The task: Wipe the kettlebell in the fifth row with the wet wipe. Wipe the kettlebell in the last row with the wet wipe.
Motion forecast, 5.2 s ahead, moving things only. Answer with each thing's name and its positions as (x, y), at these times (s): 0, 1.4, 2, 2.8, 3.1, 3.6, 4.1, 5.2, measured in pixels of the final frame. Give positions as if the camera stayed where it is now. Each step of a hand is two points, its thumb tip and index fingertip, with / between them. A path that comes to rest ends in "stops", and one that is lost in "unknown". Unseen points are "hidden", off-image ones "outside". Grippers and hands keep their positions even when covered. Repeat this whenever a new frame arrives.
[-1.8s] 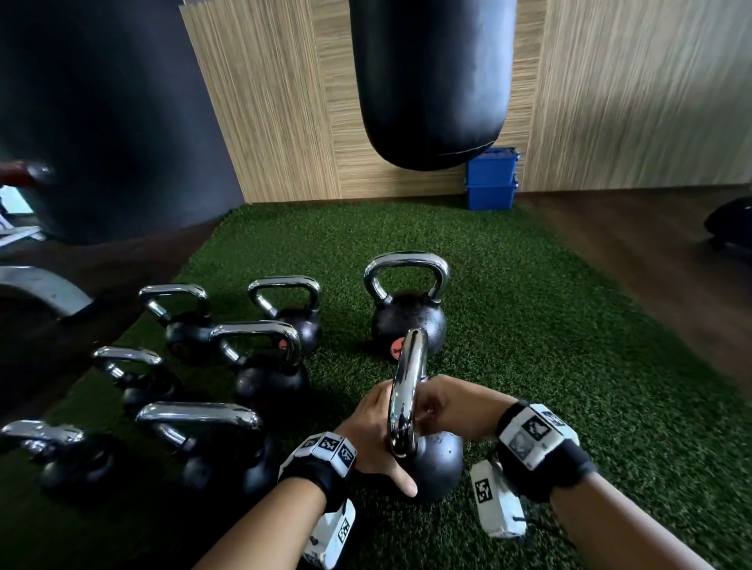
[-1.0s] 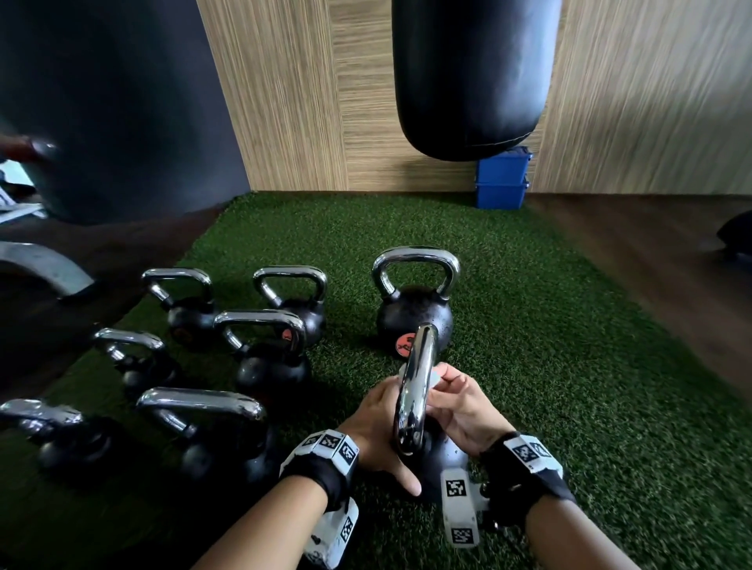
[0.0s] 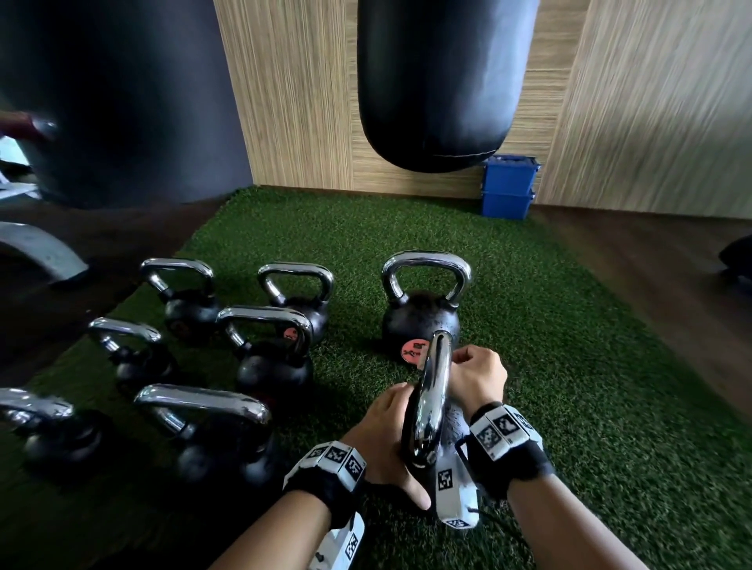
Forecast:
crumpled white wet wipe: hidden hidden hidden (454, 245) (447, 234) (436, 229) (437, 247) (468, 263)
left hand: (429, 506)/(419, 385) (387, 393)/(461, 353) (420, 393)/(433, 347) (443, 328)/(442, 282) (438, 358)/(439, 294) (440, 355)/(439, 290) (444, 356)/(435, 291) (449, 359)/(435, 291)
right hand: (427, 348)/(444, 366) (491, 395)/(485, 387) (493, 393)/(481, 382) (445, 250)/(443, 241) (442, 247)/(435, 226) (430, 235)/(425, 217) (430, 253)/(431, 248) (467, 269)/(470, 263)

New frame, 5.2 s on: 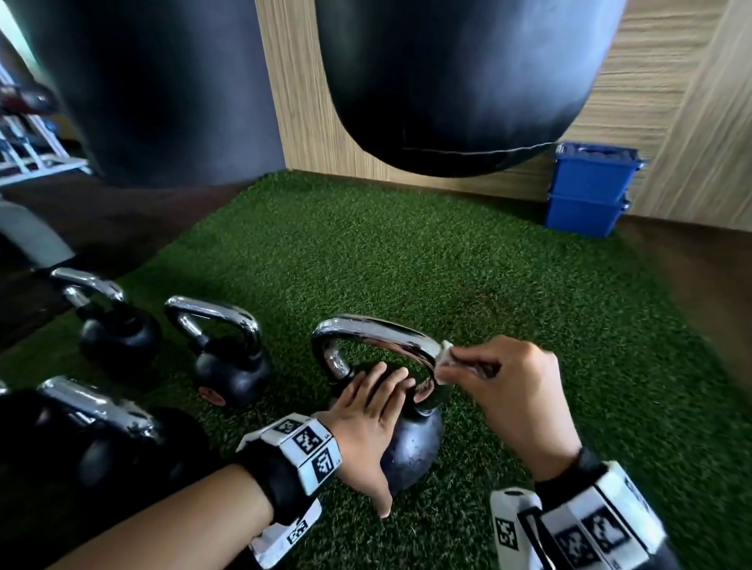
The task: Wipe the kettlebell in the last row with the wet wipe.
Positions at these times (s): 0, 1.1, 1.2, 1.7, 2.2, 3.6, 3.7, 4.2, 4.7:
crumpled white wet wipe: (447, 358) (429, 395) (402, 382) (372, 334) (349, 314) (347, 364) (363, 354) (370, 336) (379, 315)
left hand: (392, 517)/(400, 378) (374, 364)/(384, 377) (368, 346)/(384, 363) (358, 331)/(371, 310) (340, 313)/(351, 291) (346, 369)/(345, 353) (361, 358)/(360, 343) (371, 359)/(372, 352) (380, 318)/(387, 317)
right hand: (440, 371)/(450, 357) (431, 419)/(430, 387) (401, 412)/(404, 382) (403, 390)/(449, 310) (400, 408)/(413, 401) (407, 454)/(426, 435) (417, 467)/(419, 455) (401, 385)/(412, 376) (405, 386)/(408, 376)

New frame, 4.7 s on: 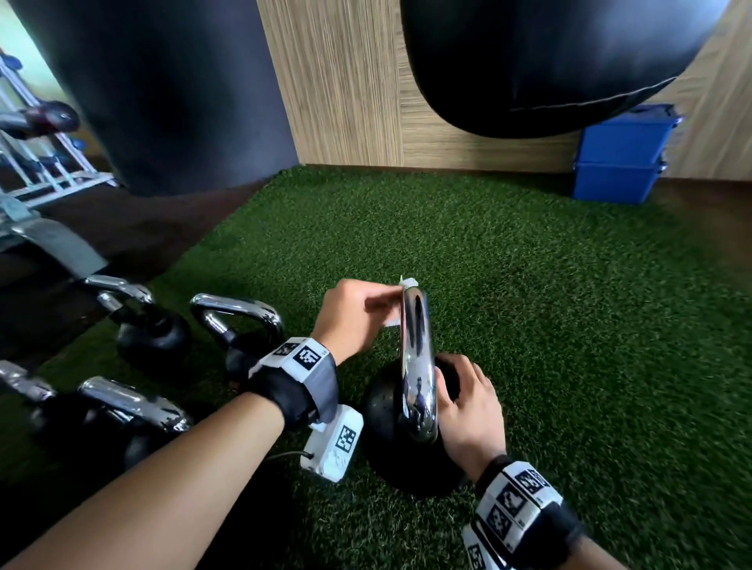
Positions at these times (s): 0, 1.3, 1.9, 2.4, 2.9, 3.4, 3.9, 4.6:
crumpled white wet wipe: (401, 300) (401, 416) (393, 437) (395, 339) (467, 329) (450, 342) (442, 330) (422, 303)
left hand: (402, 303)/(409, 301) (395, 424)/(397, 398) (390, 435)/(399, 409) (379, 352)/(391, 329) (400, 455)/(400, 347) (440, 436)/(438, 369) (426, 468)/(425, 360) (421, 477)/(422, 364)
right hand: (433, 371)/(436, 361) (435, 371)/(438, 364) (441, 361)/(444, 356) (399, 371)/(402, 325) (464, 343)/(471, 331) (447, 348)/(454, 344) (435, 331)/(438, 326) (445, 324)/(432, 299)

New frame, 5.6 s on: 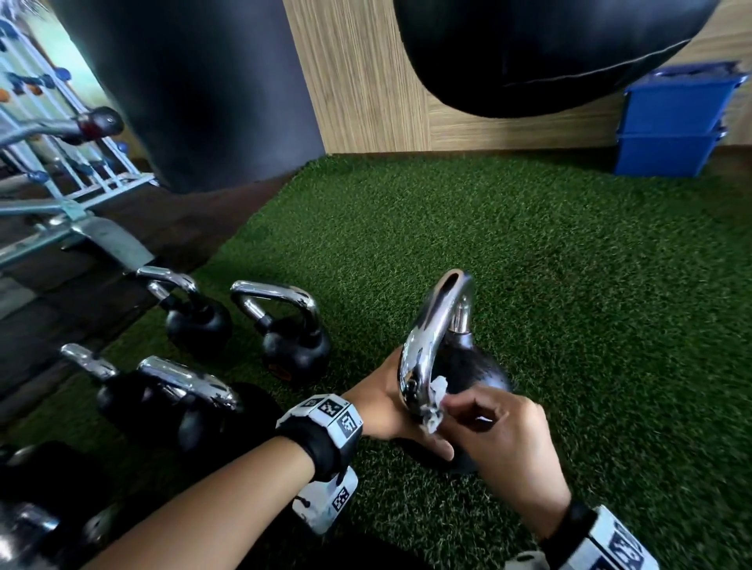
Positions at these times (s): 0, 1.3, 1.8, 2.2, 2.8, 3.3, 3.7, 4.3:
black kettlebell with chrome handle: (452, 382) (448, 390) (446, 390) (453, 385) (451, 398) (448, 390) (449, 384) (439, 324)
crumpled white wet wipe: (435, 403) (450, 336) (467, 292) (477, 288) (498, 280) (499, 283) (524, 319) (538, 265)
left hand: (441, 448)/(441, 374) (455, 448)/(461, 376) (450, 450)/(454, 356) (450, 450)/(458, 355) (456, 415)/(422, 340) (418, 374)/(412, 332) (400, 338)/(442, 281) (388, 302)/(435, 266)
right hand: (438, 426)/(441, 407) (438, 343)/(420, 326) (451, 316)/(465, 308) (452, 298)/(481, 289) (489, 302)/(474, 238) (496, 293)/(464, 273) (510, 333)/(518, 322) (519, 301)/(528, 310)

